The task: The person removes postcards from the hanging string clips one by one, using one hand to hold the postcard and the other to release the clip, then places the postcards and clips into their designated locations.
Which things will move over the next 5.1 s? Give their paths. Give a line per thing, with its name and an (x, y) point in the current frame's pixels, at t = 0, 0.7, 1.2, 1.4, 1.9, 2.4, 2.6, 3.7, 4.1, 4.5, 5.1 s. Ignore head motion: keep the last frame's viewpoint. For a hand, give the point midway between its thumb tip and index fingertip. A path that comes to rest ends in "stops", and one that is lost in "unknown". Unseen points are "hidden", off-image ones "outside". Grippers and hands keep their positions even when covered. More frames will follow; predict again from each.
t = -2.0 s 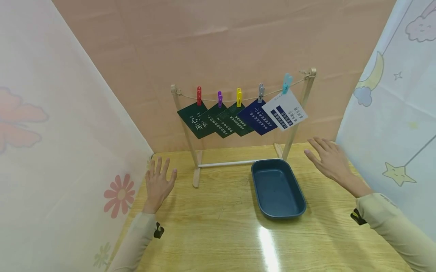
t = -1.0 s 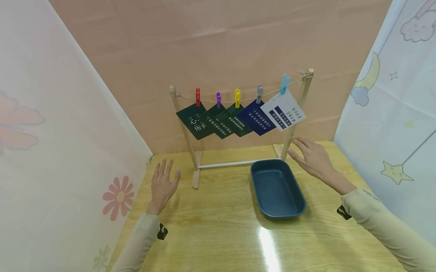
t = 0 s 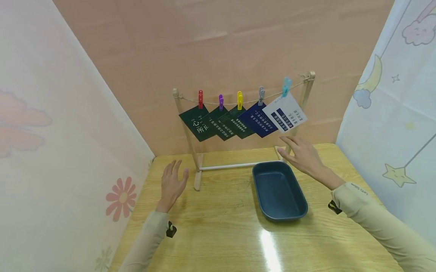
left hand: (186, 167) (189, 162) (191, 158) (190, 157) (191, 154) (193, 153) (194, 152) (197, 148) (197, 145) (198, 143) (197, 140)
right hand: (285, 144) (276, 142) (271, 142) (268, 140) (260, 138) (253, 137) (249, 136) (232, 127) (220, 120) (213, 103) (202, 90)

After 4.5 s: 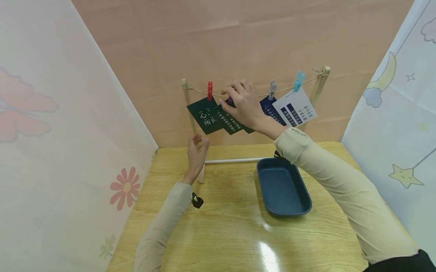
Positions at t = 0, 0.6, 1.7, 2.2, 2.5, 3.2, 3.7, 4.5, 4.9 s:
red clothespin: (210, 91) (210, 91) (209, 92) (209, 92) (210, 93) (211, 93) (214, 90) (216, 86) (217, 85)
left hand: (205, 137) (204, 133) (207, 127) (204, 126) (206, 128) (207, 130) (207, 130) (205, 133) (205, 135)
right hand: (223, 96) (212, 83) (210, 83) (210, 82) (211, 83) (214, 86) (218, 81) (221, 77) (222, 77)

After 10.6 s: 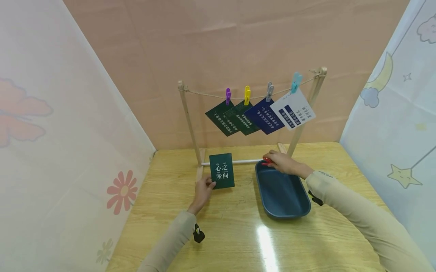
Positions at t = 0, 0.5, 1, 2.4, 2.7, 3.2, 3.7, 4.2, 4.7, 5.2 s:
green postcard with large characters: (222, 172) (226, 178) (227, 185) (230, 190) stops
red clothespin: (268, 161) (269, 165) (271, 170) (270, 175) stops
left hand: (218, 182) (220, 187) (222, 193) (224, 197) (224, 197) (224, 197) (223, 197) (222, 194) (223, 190) (222, 185)
right hand: (269, 163) (270, 166) (274, 172) (276, 176) (277, 176) (277, 174) (278, 173) (278, 173) (278, 173) (277, 169)

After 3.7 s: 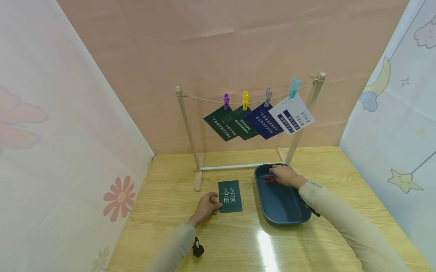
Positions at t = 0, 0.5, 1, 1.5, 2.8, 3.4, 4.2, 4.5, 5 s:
left hand: (222, 203) (221, 200) (222, 195) (221, 189) (224, 176) (225, 168) (222, 155) (223, 153) (224, 150)
right hand: (277, 177) (277, 177) (278, 177) (276, 173) (266, 155) (258, 148) (248, 129) (242, 120) (234, 102)

